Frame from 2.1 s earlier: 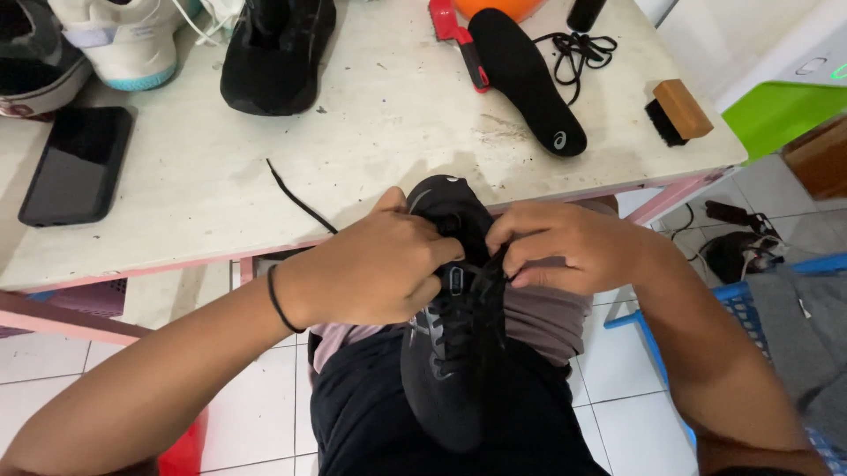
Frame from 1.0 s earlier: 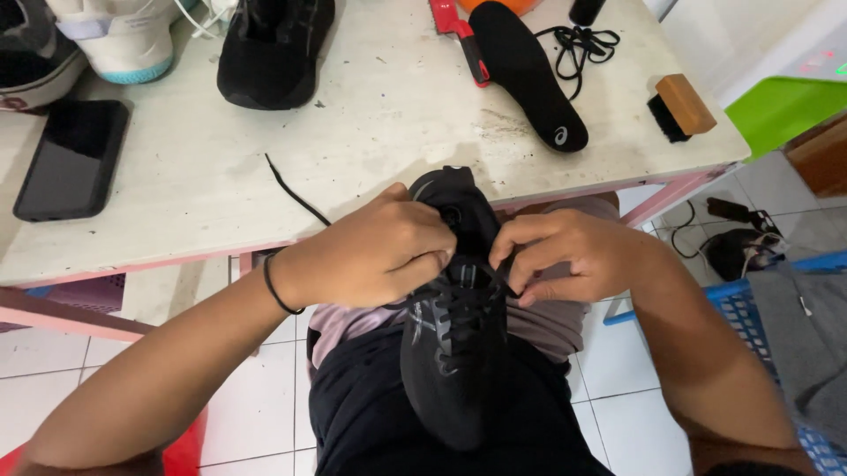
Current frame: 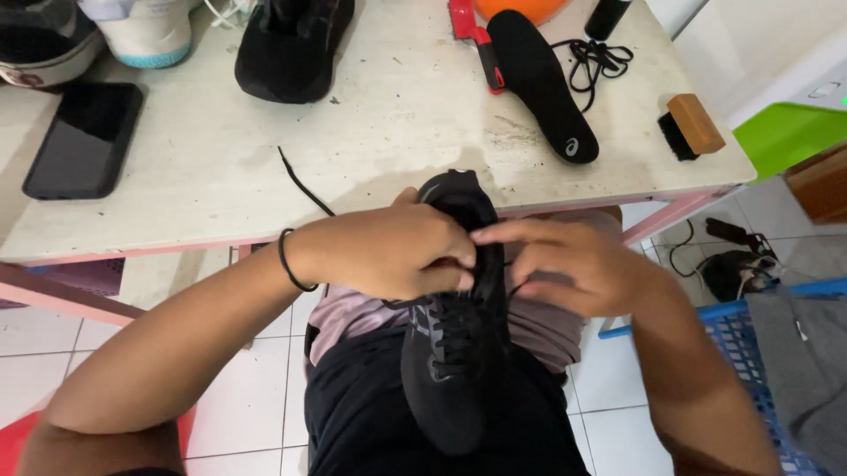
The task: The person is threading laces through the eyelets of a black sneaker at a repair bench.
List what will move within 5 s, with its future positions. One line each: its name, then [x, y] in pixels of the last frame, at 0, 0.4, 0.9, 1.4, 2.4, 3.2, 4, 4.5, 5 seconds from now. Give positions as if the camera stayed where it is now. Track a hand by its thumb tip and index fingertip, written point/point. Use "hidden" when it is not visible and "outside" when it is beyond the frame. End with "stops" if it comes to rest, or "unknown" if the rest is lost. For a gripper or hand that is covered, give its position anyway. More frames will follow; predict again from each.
black shoelace: [461, 312] [466, 301] [488, 276] [501, 270] [446, 300] [450, 305] [453, 307] [453, 305] [444, 305]
left hand: [467, 266]/[441, 287] [454, 261]/[445, 288] [434, 256]/[447, 268] [430, 276]/[449, 270] [432, 288]/[416, 267] [430, 283]/[424, 275] [428, 285]/[428, 280] [430, 281]/[425, 280] [427, 280]/[420, 273]
right hand: [521, 280]/[529, 287] [519, 281]/[526, 287] [621, 273]/[620, 266] [707, 248]/[698, 235] [467, 239]/[469, 236] [463, 264]/[460, 269] [454, 276]/[448, 271] [446, 266]/[448, 270] [446, 260]/[464, 261]

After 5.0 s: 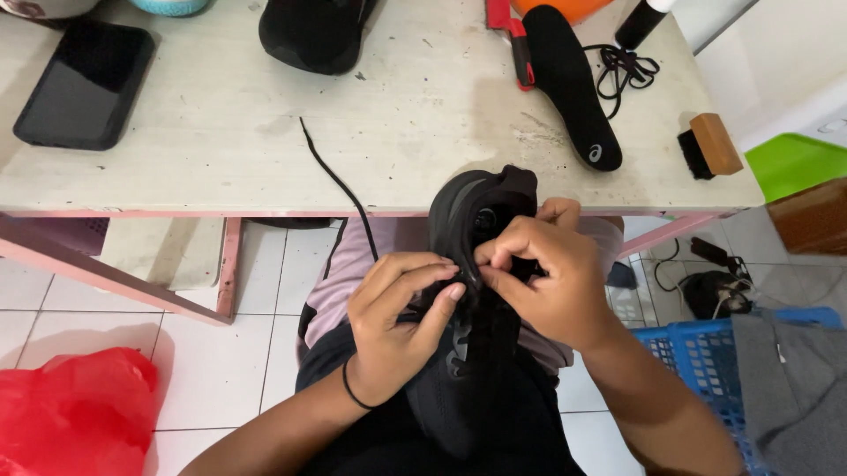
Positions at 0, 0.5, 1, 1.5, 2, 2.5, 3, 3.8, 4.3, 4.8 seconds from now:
black shoelace: [474, 307] [462, 286] [413, 275] [380, 268] [402, 274] [461, 297] [463, 294] [466, 298] [470, 299] [479, 320]
left hand: [461, 280]/[454, 273] [443, 273]/[441, 271] [361, 268]/[356, 266] outside/[66, 235] [272, 209]/[269, 200] [465, 271]/[451, 278] [453, 272]/[446, 277] [442, 279]/[449, 270] [443, 264]/[445, 276] [460, 306]/[447, 297]
right hand: [476, 260]/[498, 263] [475, 262]/[462, 259] [476, 256]/[461, 260] [474, 258]/[457, 259] [479, 273]/[466, 262] [486, 274]/[493, 269] [476, 281]/[485, 279] [487, 266]/[496, 269] [483, 270]/[494, 264] [540, 289]/[535, 253]

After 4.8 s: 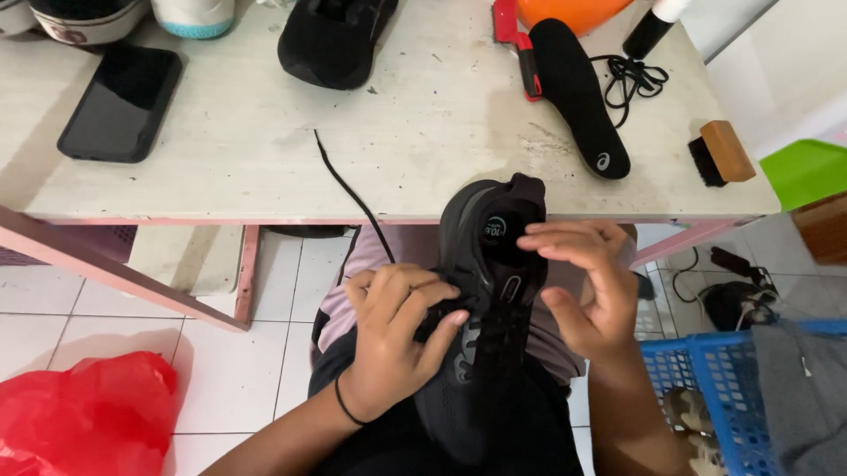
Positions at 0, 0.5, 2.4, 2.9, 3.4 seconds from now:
black sneaker: [479, 323] [481, 319] [490, 319] [490, 325] [495, 312]
black shoelace: [483, 321] [471, 312] [531, 321] [469, 345] [498, 329]
left hand: [464, 307]/[452, 298] [442, 309]/[441, 326] [500, 278]/[506, 261] [505, 278]/[518, 289] [450, 277]/[479, 276]
right hand: [541, 291]/[538, 255] [540, 320]/[549, 310] [615, 333]/[631, 327] [785, 395]/[820, 394] [484, 366]/[510, 331]

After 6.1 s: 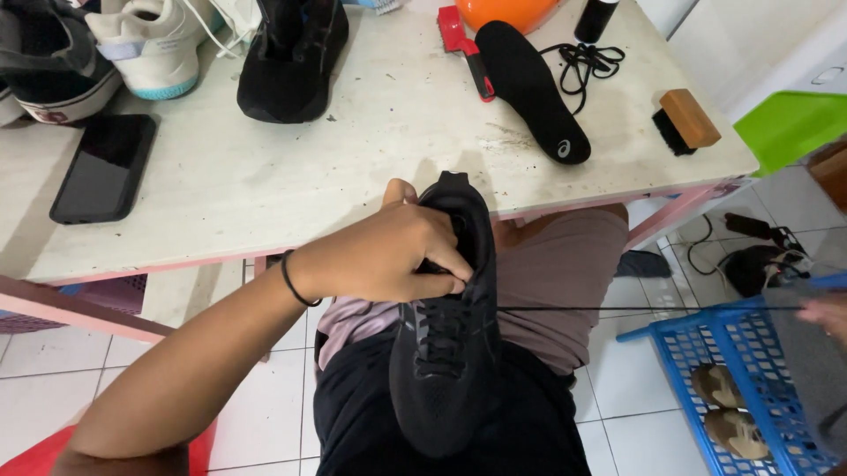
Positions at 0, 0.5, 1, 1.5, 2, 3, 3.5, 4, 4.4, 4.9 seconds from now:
black shoelace: hidden hidden [515, 356] [468, 317] [469, 312] [471, 312] [473, 312] [471, 309] [470, 310] [473, 301]
left hand: [459, 285]/[457, 303] [465, 273]/[466, 296] [467, 291]/[469, 297] [469, 292]/[467, 294] [476, 288]/[472, 291] [486, 282]/[484, 291] [484, 282]/[481, 293] [480, 278]/[478, 292] [481, 280]/[477, 291] [466, 272]/[465, 285]

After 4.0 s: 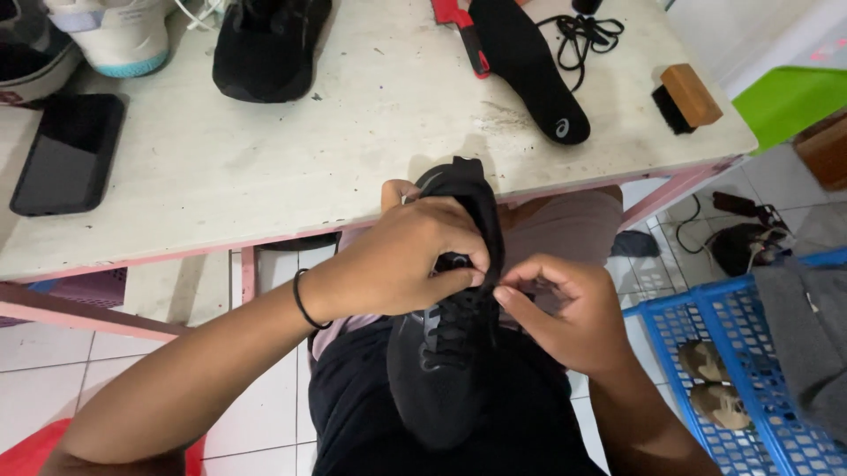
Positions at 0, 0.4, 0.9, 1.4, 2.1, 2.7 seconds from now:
black sneaker: [446, 311] [444, 313] [442, 315] [452, 312] [494, 289] [474, 304]
black shoelace: [470, 304] [469, 306] [473, 297] [472, 297] [460, 254] [485, 179]
left hand: [480, 273]/[478, 288] [480, 274]/[476, 286] [465, 266]/[465, 281] [449, 240]/[453, 250] [443, 250]/[414, 249] [489, 267]/[486, 277]
right hand: [500, 289]/[501, 296] [499, 286]/[501, 291] [495, 254]/[488, 255] [476, 266]/[487, 268] [416, 161]/[440, 180] [444, 13]/[440, 23]

